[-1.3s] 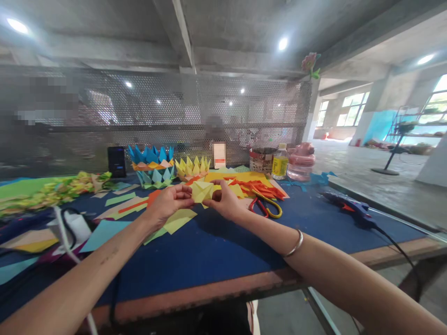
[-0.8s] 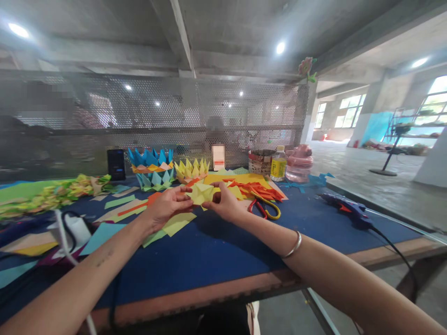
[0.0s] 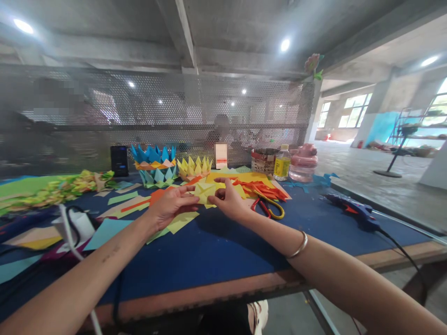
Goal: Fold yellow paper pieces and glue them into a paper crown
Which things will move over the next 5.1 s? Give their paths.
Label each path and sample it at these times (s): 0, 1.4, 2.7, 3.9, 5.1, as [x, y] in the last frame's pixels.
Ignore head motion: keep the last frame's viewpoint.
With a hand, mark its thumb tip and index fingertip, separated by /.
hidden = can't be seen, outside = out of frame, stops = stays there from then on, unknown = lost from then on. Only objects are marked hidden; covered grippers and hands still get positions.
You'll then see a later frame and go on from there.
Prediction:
left hand: [202, 198]/[199, 190] [206, 202]/[205, 195] [203, 199]/[207, 197] [207, 200]/[205, 197] [202, 193]/[196, 186]
right hand: [210, 198]/[213, 183] [207, 200]/[206, 198] [208, 201]/[205, 203] [202, 200]/[210, 197] [207, 200]/[205, 195]

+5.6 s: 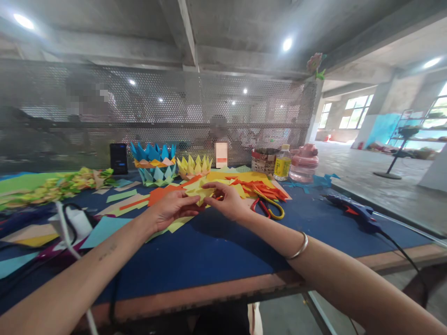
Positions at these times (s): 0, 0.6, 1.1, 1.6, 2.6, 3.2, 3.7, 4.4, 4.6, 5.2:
right hand: [205, 198]/[202, 188] [211, 192]/[209, 190] [203, 200]/[202, 197] [206, 198]/[206, 195] [208, 197]/[202, 199] [210, 199]/[202, 200] [212, 195]/[214, 183] [202, 201]/[210, 185] stops

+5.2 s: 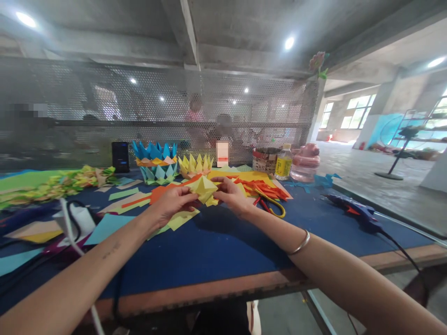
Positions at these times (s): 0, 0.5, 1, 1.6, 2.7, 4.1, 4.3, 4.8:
right hand: [211, 192]/[210, 181] [207, 200]/[210, 182] [211, 196]/[215, 183] [207, 198]/[207, 192] [208, 194]/[206, 193] [209, 197]/[203, 197] [211, 198]/[204, 198] [213, 199]/[204, 199]

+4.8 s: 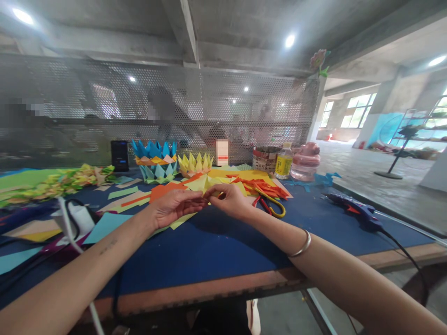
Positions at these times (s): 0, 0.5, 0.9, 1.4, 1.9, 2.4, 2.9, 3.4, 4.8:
left hand: [201, 195]/[206, 196] [204, 196]/[202, 197] [204, 195]/[203, 198] [201, 192]/[201, 196] [206, 192]/[203, 194] [208, 201]/[204, 203] [208, 199]/[204, 201] [209, 193]/[205, 196] [200, 195]/[206, 195]
right hand: [213, 198]/[204, 198] [207, 194]/[209, 187] [207, 196]/[212, 184] [207, 194]/[209, 185] [209, 194]/[209, 195] [207, 195]/[207, 193] [205, 195]/[206, 194] [207, 194]/[207, 193] [208, 196]/[202, 194]

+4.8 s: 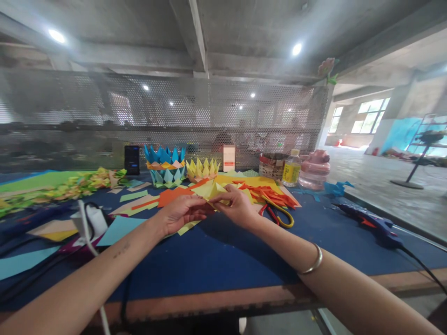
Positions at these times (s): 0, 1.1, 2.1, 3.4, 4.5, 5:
right hand: [214, 203]/[209, 201] [214, 204]/[206, 202] [212, 204]/[215, 192] [214, 198]/[220, 191] [211, 200]/[218, 199] [213, 194]/[217, 200]

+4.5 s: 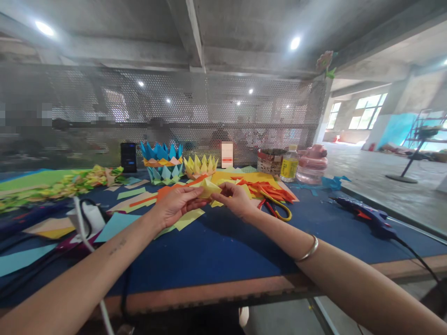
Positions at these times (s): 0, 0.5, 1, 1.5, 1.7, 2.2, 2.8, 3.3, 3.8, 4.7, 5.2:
folded yellow paper piece: [210, 189] [209, 189] [209, 189] [210, 189] [210, 189] [210, 189] [210, 190] [209, 190] [211, 190] [207, 192] [205, 198]
left hand: [203, 190]/[207, 190] [204, 192]/[206, 191] [208, 194]/[203, 195] [209, 193]/[204, 186] [209, 194]/[204, 186] [208, 194]/[204, 187] [209, 195]/[205, 195] [210, 195]/[203, 198] [212, 201]/[207, 194] [209, 199]/[203, 202] [211, 207]/[202, 208]
right hand: [209, 195]/[217, 194] [212, 189]/[215, 196] [210, 191]/[215, 197] [212, 194]/[218, 196] [213, 194]/[218, 196] [212, 194]/[217, 191] [216, 193]/[215, 193] [214, 192]/[215, 194] [216, 193]/[216, 194] [215, 201]/[215, 202] [212, 203]/[213, 205]

